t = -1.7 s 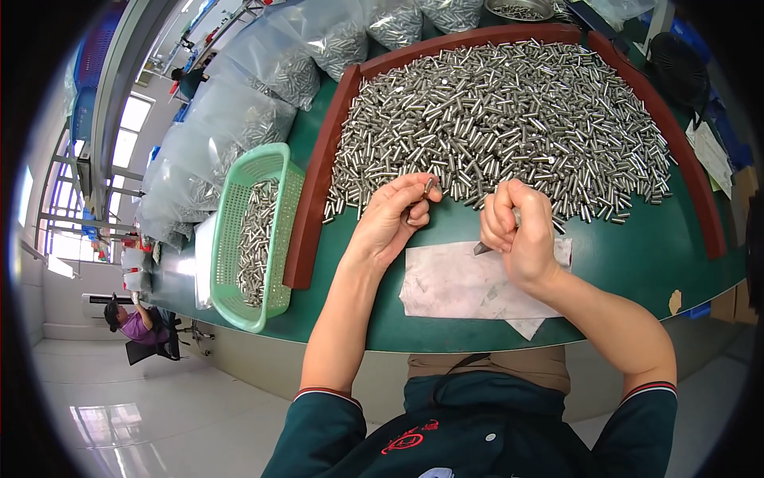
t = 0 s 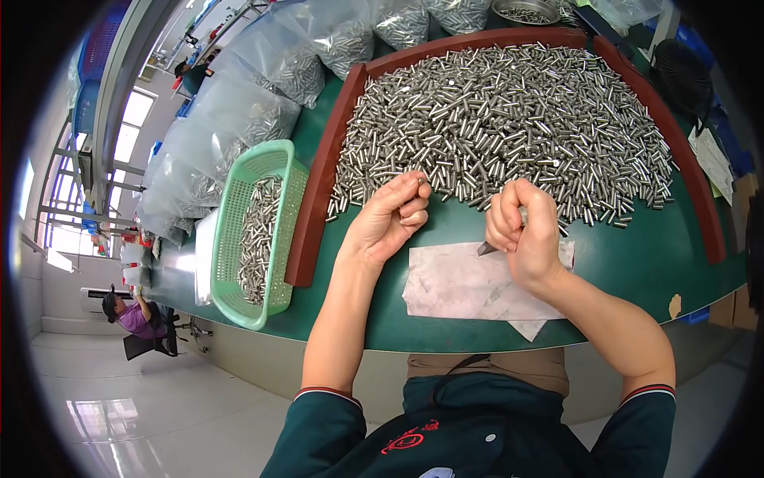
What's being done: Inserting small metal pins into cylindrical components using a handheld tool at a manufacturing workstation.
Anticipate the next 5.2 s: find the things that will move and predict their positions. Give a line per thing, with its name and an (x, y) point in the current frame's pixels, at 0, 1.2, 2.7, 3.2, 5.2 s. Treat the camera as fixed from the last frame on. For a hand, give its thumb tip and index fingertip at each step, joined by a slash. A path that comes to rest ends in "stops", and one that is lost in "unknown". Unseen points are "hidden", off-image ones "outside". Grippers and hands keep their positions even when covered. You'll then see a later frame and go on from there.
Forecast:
handful of small steel cylinders: (421, 183) (423, 189) hidden (471, 248) (429, 197)
left hand: (409, 180)/(418, 178) (417, 181)/(428, 193) unknown
right hand: (512, 187)/(516, 224) (516, 188)/(518, 227) (523, 191)/(523, 230) (513, 196)/(506, 242) unknown

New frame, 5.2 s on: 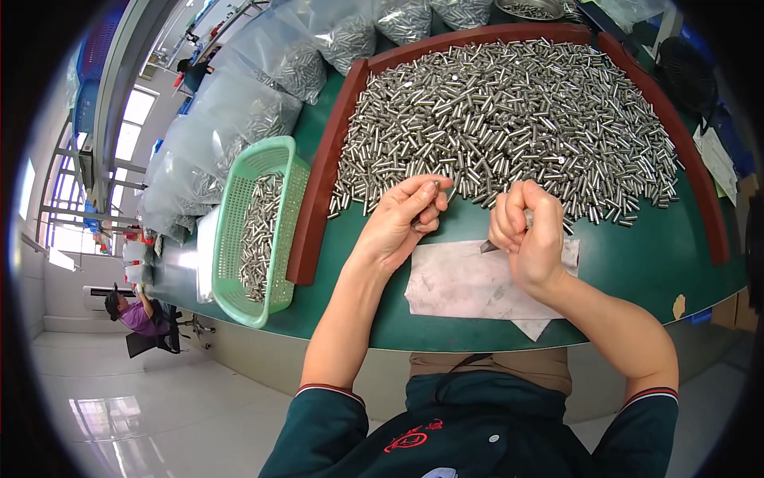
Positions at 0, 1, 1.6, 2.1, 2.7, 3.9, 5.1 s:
handful of small steel cylinders: (432, 194) (473, 248) (472, 250) (474, 249) (441, 207) hidden (443, 196)
left hand: (431, 184)/(447, 184) (463, 252)/(455, 250) (463, 254)/(456, 252) (467, 253)/(456, 252) (445, 207)/(449, 204) (455, 191)/(442, 190) (441, 188)/(453, 192)

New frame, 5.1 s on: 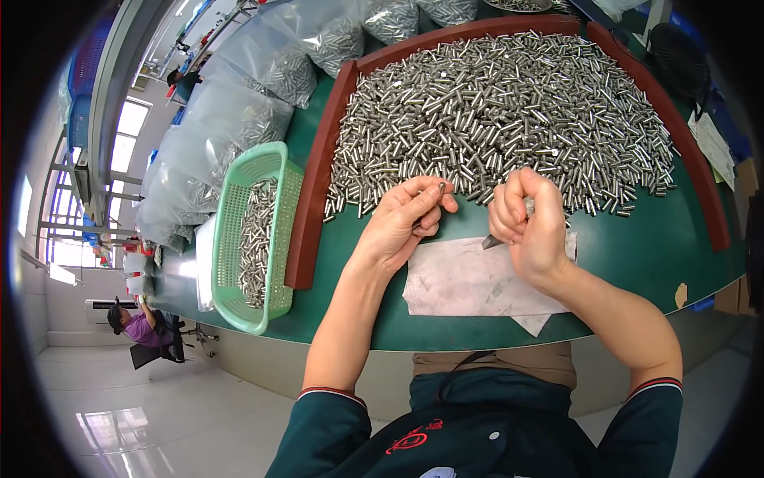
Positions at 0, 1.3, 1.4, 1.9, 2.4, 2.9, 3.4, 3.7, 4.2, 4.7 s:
handful of small steel cylinders: (437, 194) (460, 250) (463, 249) (449, 237) (429, 215) hidden hidden hidden hidden hidden
left hand: (435, 185)/(448, 189) (469, 255)/(454, 248) (470, 254)/(454, 248) (469, 241)/(457, 243) (430, 186)/(450, 196) (250, 194)/(229, 187) (422, 182)/(420, 181) (438, 187)/(433, 174) (439, 194)/(437, 186) (440, 195)/(444, 186)

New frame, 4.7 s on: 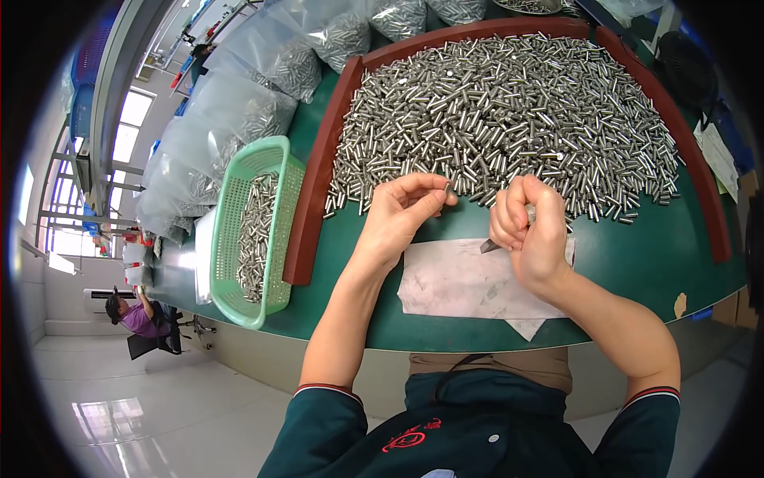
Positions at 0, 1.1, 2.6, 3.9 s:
handful of small steel cylinders: (446, 189) (474, 248) (436, 183) hidden
left hand: (442, 194)/(447, 186) (465, 251)/(460, 247) (437, 192)/(428, 183) (438, 187)/(435, 177)

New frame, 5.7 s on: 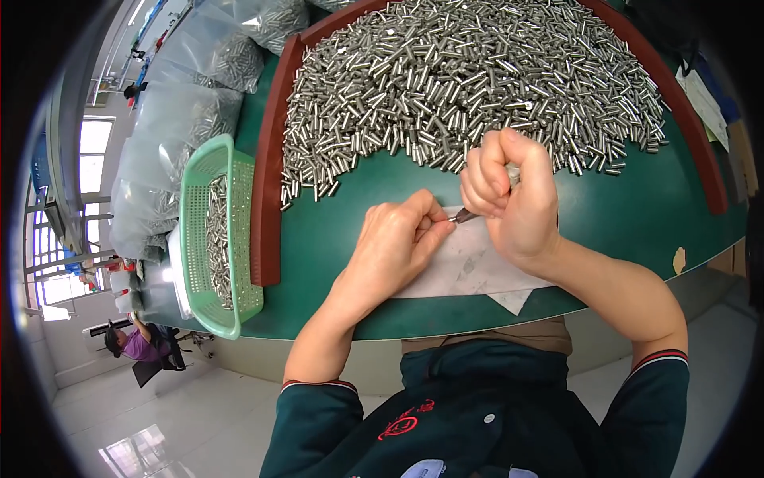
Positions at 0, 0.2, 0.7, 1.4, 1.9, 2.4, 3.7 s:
handful of small steel cylinders: (450, 220) (449, 221) (448, 221) (449, 222) (409, 208) (357, 178) (354, 180)
left hand: (443, 226)/(429, 226) (444, 227)/(430, 226) (444, 226)/(429, 227) (444, 227)/(430, 228) (436, 212)/(424, 213) (352, 141)/(370, 168) (375, 161)/(371, 166)
right hand: (501, 137)/(505, 189) (498, 145)/(505, 192) (497, 144)/(504, 196) (504, 141)/(503, 194) (492, 154)/(500, 205) (495, 142)/(502, 194) (491, 141)/(500, 190)

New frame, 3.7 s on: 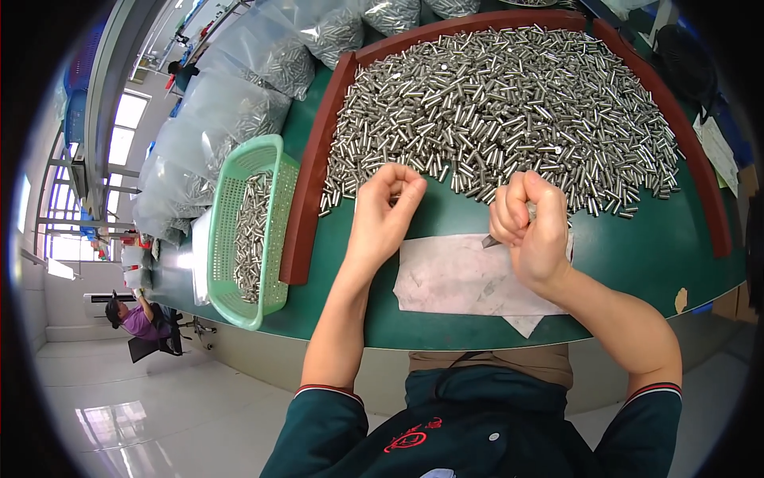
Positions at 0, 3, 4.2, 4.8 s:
handful of small steel cylinders: (394, 200) (428, 197) (473, 245) (474, 244)
left hand: (416, 185)/(411, 189) (423, 184)/(431, 197) (467, 248)/(457, 247) (467, 248)/(457, 247)
right hand: (521, 180)/(525, 223) (520, 174)/(523, 216) (530, 182)/(530, 218) (511, 204)/(509, 245)

